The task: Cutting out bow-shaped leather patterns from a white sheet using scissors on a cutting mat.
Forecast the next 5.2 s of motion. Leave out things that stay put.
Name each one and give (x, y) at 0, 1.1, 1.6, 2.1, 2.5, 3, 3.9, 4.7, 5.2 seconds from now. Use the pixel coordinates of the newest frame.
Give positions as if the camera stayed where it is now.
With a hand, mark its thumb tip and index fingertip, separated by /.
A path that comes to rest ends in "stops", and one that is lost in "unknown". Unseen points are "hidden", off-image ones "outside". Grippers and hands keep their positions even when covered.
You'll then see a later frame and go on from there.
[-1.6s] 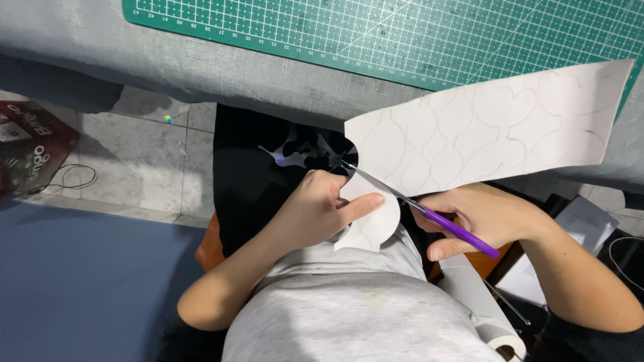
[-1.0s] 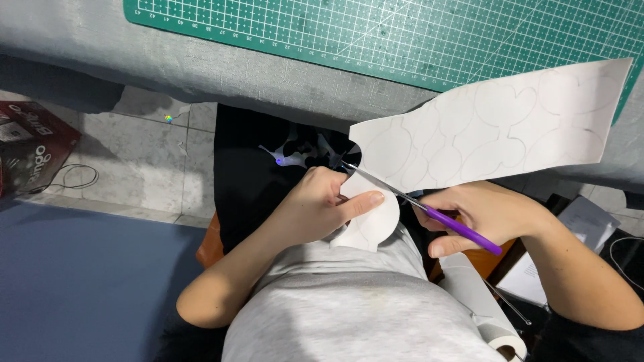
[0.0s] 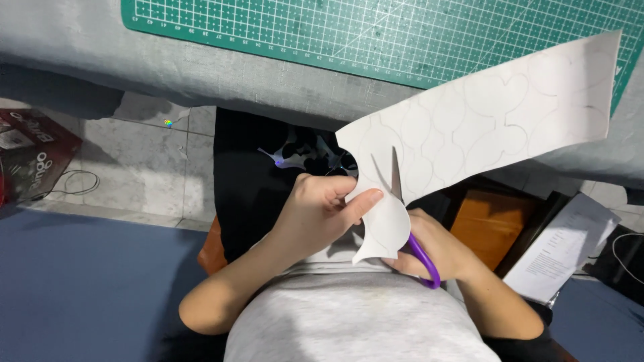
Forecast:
purple-handled scissors: (408, 229) (407, 222) (402, 203) (407, 196) (411, 192) (414, 190) (411, 198) stops
large white sheet with traced patterns: (478, 123) (481, 117) (479, 115) (481, 102) (470, 95) (459, 91) (464, 97) (471, 101) (474, 105)
left hand: (378, 198)/(351, 218) (382, 199)/(364, 216) (387, 199)/(364, 215) (389, 183)/(374, 200) (398, 184)/(390, 200) (399, 183)/(394, 194) (397, 180)/(390, 185) stops
right hand: (386, 261)/(381, 248) (379, 255)/(381, 234) (376, 254)/(376, 232) (376, 242)/(376, 222) (370, 241)/(370, 227) (375, 242)/(374, 233) (372, 249)/(362, 233) (382, 245)/(375, 229) (387, 253)/(384, 244)

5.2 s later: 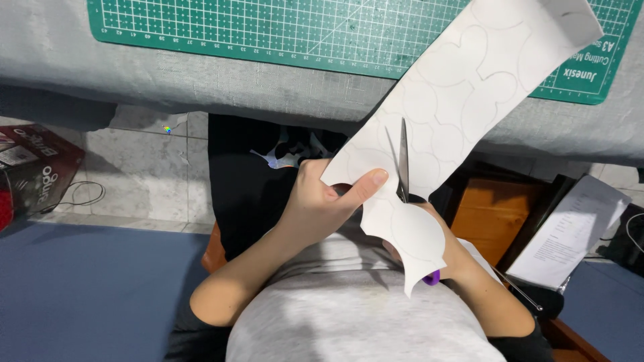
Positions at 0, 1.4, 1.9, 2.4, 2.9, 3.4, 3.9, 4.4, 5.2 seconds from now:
purple-handled scissors: (406, 195) (406, 200) (405, 195) (411, 194) (408, 190) (407, 185) (411, 186) (419, 186) (427, 179)
large white sheet with traced patterns: (463, 96) (468, 101) (472, 101) (477, 102) (485, 95) (493, 108) (491, 110) (497, 104) (506, 105)
left hand: (383, 179)/(382, 181) (374, 174)/(370, 176) (374, 168)/(368, 176) (375, 167)/(368, 174) (371, 151)/(358, 175) (377, 154)/(376, 154) (376, 159)/(380, 161) (377, 160)/(365, 176) (376, 163)/(339, 204)
right hand: (385, 250)/(382, 241) (392, 242)/(382, 218) (390, 237)/(371, 192) (405, 237)/(399, 221) (392, 235)/(393, 225) (414, 246)/(406, 223) (411, 244)/(412, 221) (418, 245)/(429, 215) (419, 241)/(449, 208)

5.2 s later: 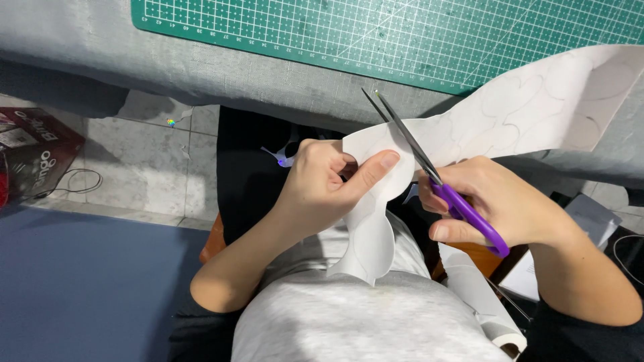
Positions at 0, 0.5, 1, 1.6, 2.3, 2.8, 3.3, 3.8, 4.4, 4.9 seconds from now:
purple-handled scissors: (437, 181) (441, 178) (441, 174) (448, 175) (421, 172) (416, 172) (417, 163) (470, 55) (464, 35) (552, 11)
large white sheet with traced patterns: (518, 113) (523, 114) (527, 132) (527, 122) (506, 136) (484, 151) (471, 152) (540, 2) outside (496, 5)
white bow-shaped cutout: hidden hidden hidden hidden (386, 198) (382, 199) (383, 185) (421, 62) (426, 54) (419, 64)
left hand: (390, 163)/(350, 201) (387, 152)/(380, 171) (390, 159)/(376, 179) (391, 161)/(375, 186) (392, 154)/(383, 180) (390, 156)/(382, 172) (392, 146)/(387, 158) outside/(405, 42) outside outside
right hand: (428, 240)/(457, 211) (436, 238)/(466, 206) (441, 236)/(464, 201) (444, 236)/(470, 195) (418, 233)/(423, 212) (404, 230)/(374, 188) (395, 215)/(377, 190) (432, 89)/(421, 82) (419, 92)/(405, 84) (491, 55)/(466, 65)

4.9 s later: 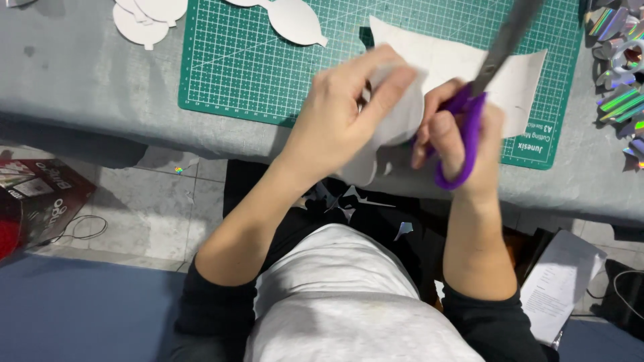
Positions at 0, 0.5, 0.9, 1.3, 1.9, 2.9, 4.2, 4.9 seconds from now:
purple-handled scissors: (479, 88) (477, 137) (428, 187) (391, 215) (394, 216) (399, 211) (410, 194) (417, 203)
white bow-shaped cutout: (387, 126) (346, 190) (303, 179) (304, 188) (310, 195) (325, 142) (358, 114) (379, 113)
left hand: (409, 77)/(404, 76) (379, 178)/(390, 154) (379, 173)/(375, 179) (381, 178)/(383, 181) (387, 182)/(384, 185) (387, 184)/(386, 181) (385, 165)/(375, 170) (388, 169)/(373, 177)
right hand: (439, 119)/(426, 123) (423, 158)/(425, 160) (397, 204)/(394, 207) (367, 261)/(371, 231) (367, 259)/(364, 217) (366, 247)/(381, 233) (388, 244)/(396, 215) (401, 261)/(411, 220)

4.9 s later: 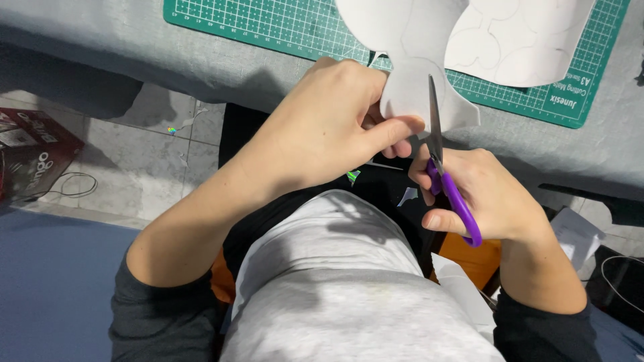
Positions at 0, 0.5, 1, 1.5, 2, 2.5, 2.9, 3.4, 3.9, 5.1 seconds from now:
purple-handled scissors: (439, 166) (441, 169) (442, 171) (432, 172) (421, 167) (424, 170) (430, 178) (424, 171) stops
white bow-shaped cutout: (415, 50) (418, 52) (417, 52) (404, 56) (383, 63) (383, 68) (405, 69) (371, 70) (371, 67) (383, 67)
left hand: (418, 119)/(397, 131) (418, 125)/(397, 135) (416, 129)/(402, 136) (417, 125)/(404, 134) (418, 137)/(407, 152) (420, 140)/(408, 157) (416, 142)/(381, 161) (420, 142)/(417, 154) (418, 142)/(412, 153) (407, 132)/(388, 132)
right hand: (418, 226)/(428, 186) (420, 226)/(440, 195) (417, 226)/(443, 198) (405, 222)/(421, 198) (405, 230)/(378, 170) (414, 240)/(380, 166) (418, 242)/(389, 180) (412, 235)/(378, 173) (412, 237)/(378, 166) (405, 228)/(406, 206)

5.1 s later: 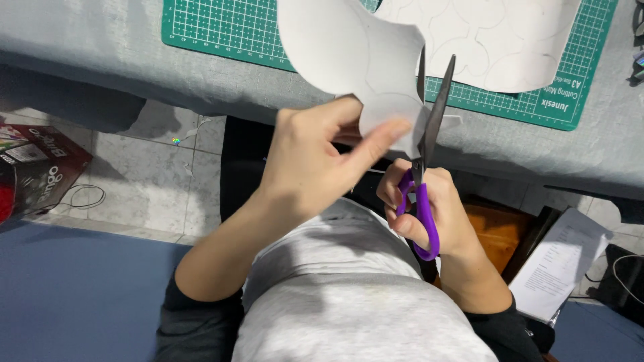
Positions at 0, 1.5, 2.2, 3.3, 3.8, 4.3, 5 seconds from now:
purple-handled scissors: (420, 173) (424, 174) (424, 176) (428, 181) stops
white bow-shaped cutout: (372, 72) (398, 75) (421, 78) (436, 85) (436, 85) (438, 88) (441, 98)
left hand: (398, 134)/(381, 135) (400, 138)/(374, 68) (406, 134)/(384, 39) (406, 147)/(401, 32) (406, 151)/(406, 32) (403, 142)/(413, 38) (398, 148)/(421, 47)
right hand: (399, 228)/(401, 208) (413, 233)/(409, 208) (409, 232)/(404, 206) (418, 240)/(415, 210) (415, 237)/(423, 214) (413, 240)/(421, 213) (414, 241)/(435, 214)

